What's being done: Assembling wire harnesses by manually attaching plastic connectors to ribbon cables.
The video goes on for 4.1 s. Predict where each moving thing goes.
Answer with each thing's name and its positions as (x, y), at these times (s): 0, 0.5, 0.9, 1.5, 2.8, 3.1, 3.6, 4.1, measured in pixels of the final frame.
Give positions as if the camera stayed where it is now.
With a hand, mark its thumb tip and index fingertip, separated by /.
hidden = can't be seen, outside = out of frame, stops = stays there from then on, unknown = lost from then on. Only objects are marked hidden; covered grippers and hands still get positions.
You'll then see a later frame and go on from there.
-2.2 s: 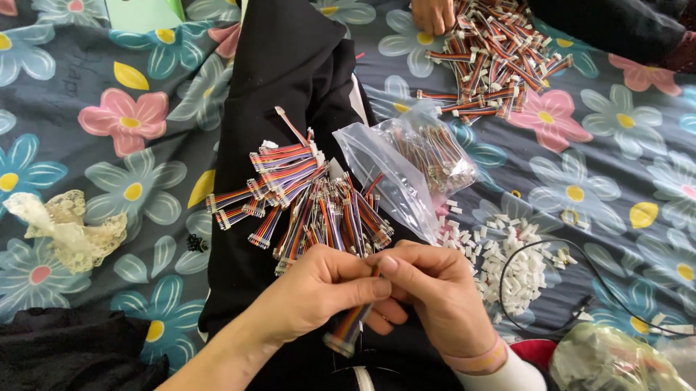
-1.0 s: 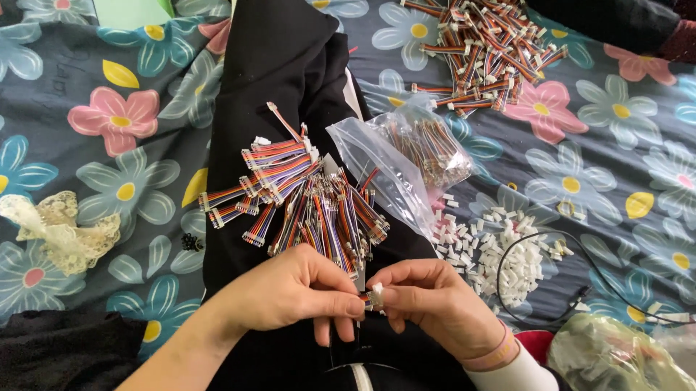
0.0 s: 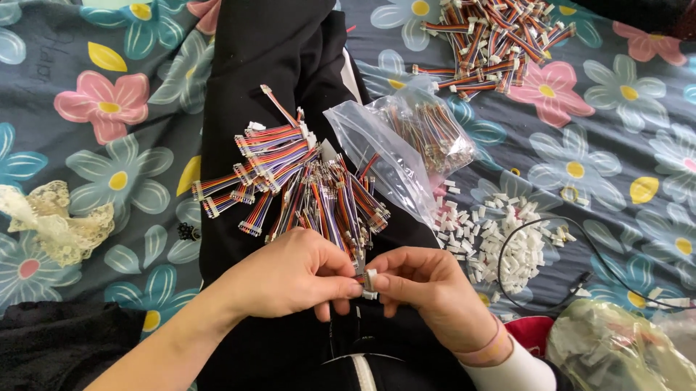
multicolored ribbon cable: (358, 280) (361, 271) (358, 264) hidden (284, 117) stops
white plastic connector: (370, 282) (370, 269) (368, 264) hidden (315, 117) stops
multicolored ribbon cable: hidden hidden hidden (359, 235) (353, 313) (342, 307) (373, 301) (344, 303)
left hand: (358, 291)/(345, 310) (361, 283)/(343, 300) (357, 271)/(340, 297) (329, 210)/(328, 203) (385, 296)/(386, 313) (379, 273)/(381, 292) (376, 308)/(380, 322) (367, 296)/(374, 308)
right hand: (375, 281)/(369, 276) (369, 274)/(365, 268) (368, 270)/(364, 266) (366, 264)/(370, 281) (379, 259)/(358, 266) (383, 248)/(365, 249) (372, 275)/(367, 247) (374, 303)/(350, 259)

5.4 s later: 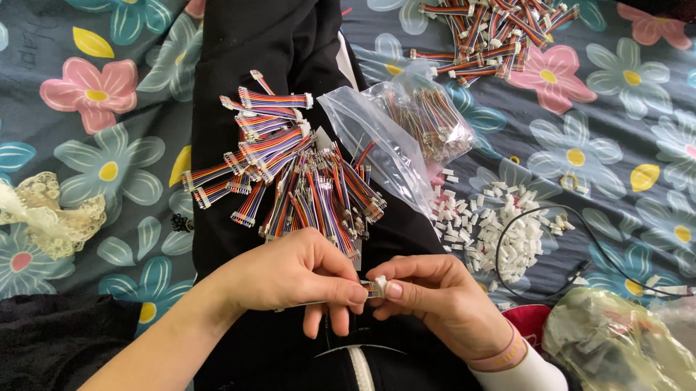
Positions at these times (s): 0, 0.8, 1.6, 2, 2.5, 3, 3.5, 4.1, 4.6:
multicolored ribbon cable: (363, 289) (361, 279) (361, 266) (269, 126) (283, 135) stops
white plastic connector: (380, 287) (372, 275) (370, 266) (289, 127) (315, 128) stops
handful of white plastic connectors: (452, 212) (452, 212) (452, 212) (452, 212) (456, 240) (459, 269) (410, 274) (382, 299) (375, 293)
left hand: (366, 299)/(358, 317) (365, 289)/(352, 307) (363, 271)/(350, 299) (279, 136)/(274, 134) (334, 217)/(330, 205) (341, 282)/(336, 264) (329, 273)/(325, 251) (343, 289)/(337, 280) (348, 261)/(363, 252)
right hand: (386, 289)/(367, 282) (375, 279)/(367, 270) (372, 272)/(364, 263) (447, 208)/(457, 185) (453, 194)/(455, 196) (432, 226)/(418, 226) (402, 232)/(374, 246) (351, 272)/(351, 291) (339, 290)/(340, 295)

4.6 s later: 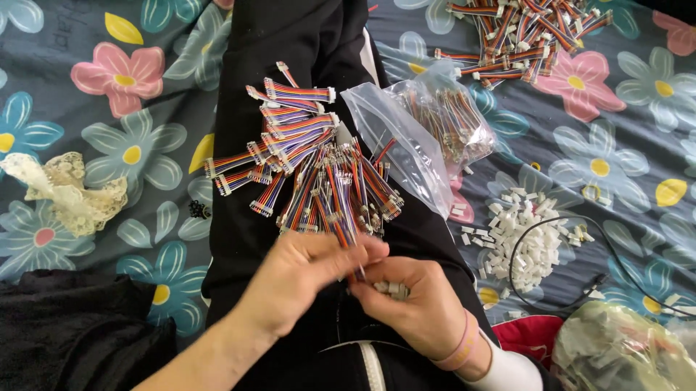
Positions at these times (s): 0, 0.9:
handful of white plastic connectors: (391, 289) (420, 269)
multicolored ribbon cable: (344, 230) (375, 242)
left hand: (366, 255)/(381, 247) (383, 256)/(391, 261)
right hand: (354, 285)/(354, 289) (406, 226)/(368, 227)

